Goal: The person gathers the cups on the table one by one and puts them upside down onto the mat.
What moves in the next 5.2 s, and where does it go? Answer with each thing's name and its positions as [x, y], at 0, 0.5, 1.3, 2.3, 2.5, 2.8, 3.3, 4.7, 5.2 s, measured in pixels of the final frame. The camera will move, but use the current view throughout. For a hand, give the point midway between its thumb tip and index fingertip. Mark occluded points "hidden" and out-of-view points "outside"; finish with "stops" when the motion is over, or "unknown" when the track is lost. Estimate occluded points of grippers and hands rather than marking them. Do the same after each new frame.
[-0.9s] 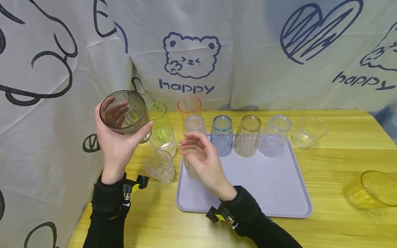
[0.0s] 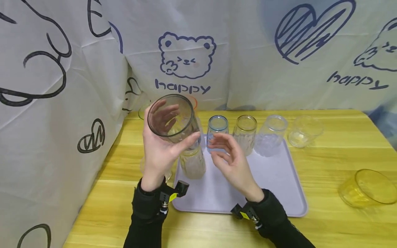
smoky gray glass: [176, 123] [197, 130] [220, 137] [237, 139] [238, 141] [237, 143] [236, 146] [251, 137] [252, 136]
left hand: [181, 117] [199, 123] [218, 129] [226, 140] [228, 144] [227, 145] [225, 142] [233, 140] [233, 142]
right hand: [211, 144] [216, 147] [220, 146] [238, 143] [241, 145] [243, 146] [242, 148] [246, 129] [246, 129]

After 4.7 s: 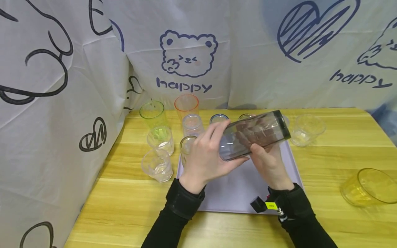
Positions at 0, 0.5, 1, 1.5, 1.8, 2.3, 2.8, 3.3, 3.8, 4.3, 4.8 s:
smoky gray glass: [253, 136] [253, 135] [249, 137] [230, 148] [224, 152] [220, 155] stops
left hand: [235, 139] [235, 141] [208, 135] [200, 141] [198, 142] stops
right hand: [248, 128] [248, 128] [240, 136] [222, 146] [215, 150] [211, 154] [213, 153] [218, 157] [219, 156] [219, 156] [221, 154]

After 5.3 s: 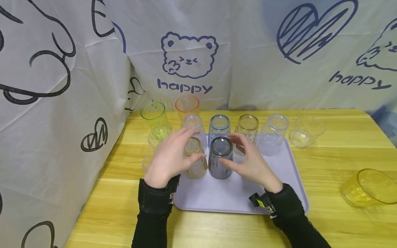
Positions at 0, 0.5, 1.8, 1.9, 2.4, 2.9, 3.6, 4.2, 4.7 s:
green glass: [156, 119] [156, 119] [156, 119] [156, 119] [154, 120] [151, 121] [151, 121] [148, 111] [145, 98]
left hand: [200, 143] [180, 133] unknown
right hand: [222, 147] [222, 134] [178, 135] [178, 135] [174, 136] [171, 137] [169, 135] [172, 133] [182, 128]

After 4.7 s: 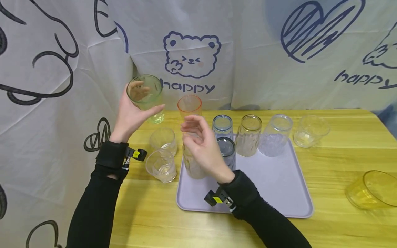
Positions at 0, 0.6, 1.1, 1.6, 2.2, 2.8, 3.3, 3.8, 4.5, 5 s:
green glass: [147, 99] [171, 101] [198, 119] [215, 126] [228, 128] [234, 129] [243, 128] [251, 133] [253, 136] [255, 133]
left hand: [155, 96] [178, 103] [202, 118] [215, 123] [221, 122] [224, 123] [217, 119] [226, 127] [234, 135] [234, 132]
right hand: [184, 128] [209, 127] [223, 135] [231, 136] [237, 132] [243, 131] [250, 129] [254, 134] [256, 137] [267, 122]

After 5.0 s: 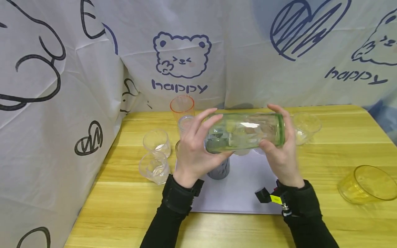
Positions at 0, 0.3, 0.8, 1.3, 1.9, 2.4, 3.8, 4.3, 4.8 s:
green glass: [244, 132] [248, 132] [257, 132] [265, 133] [265, 140] [252, 149] [245, 157] stops
left hand: [225, 132] [230, 133] [238, 137] [235, 142] [219, 144] stops
right hand: [257, 121] [258, 121] [258, 122] [261, 122] [255, 136] [245, 140] [237, 150] [242, 149] [241, 148]

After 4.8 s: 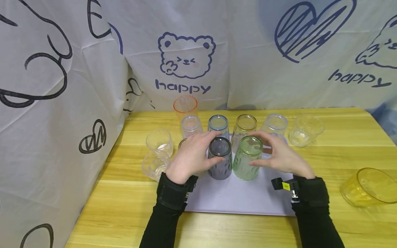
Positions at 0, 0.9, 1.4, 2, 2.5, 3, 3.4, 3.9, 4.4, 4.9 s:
orange-pink glass: [186, 112] [186, 112] [186, 112] [186, 112] [186, 112] [186, 112] [188, 111] [176, 114] [174, 115] [171, 111]
left hand: [221, 145] [223, 142] [216, 136] [195, 116] [193, 98] [195, 102] [193, 104] [181, 104] [180, 107] [176, 105]
right hand: [244, 149] [249, 138] [249, 129] [227, 114] [217, 97] [210, 99] [207, 101] [207, 102] [203, 105] [207, 106]

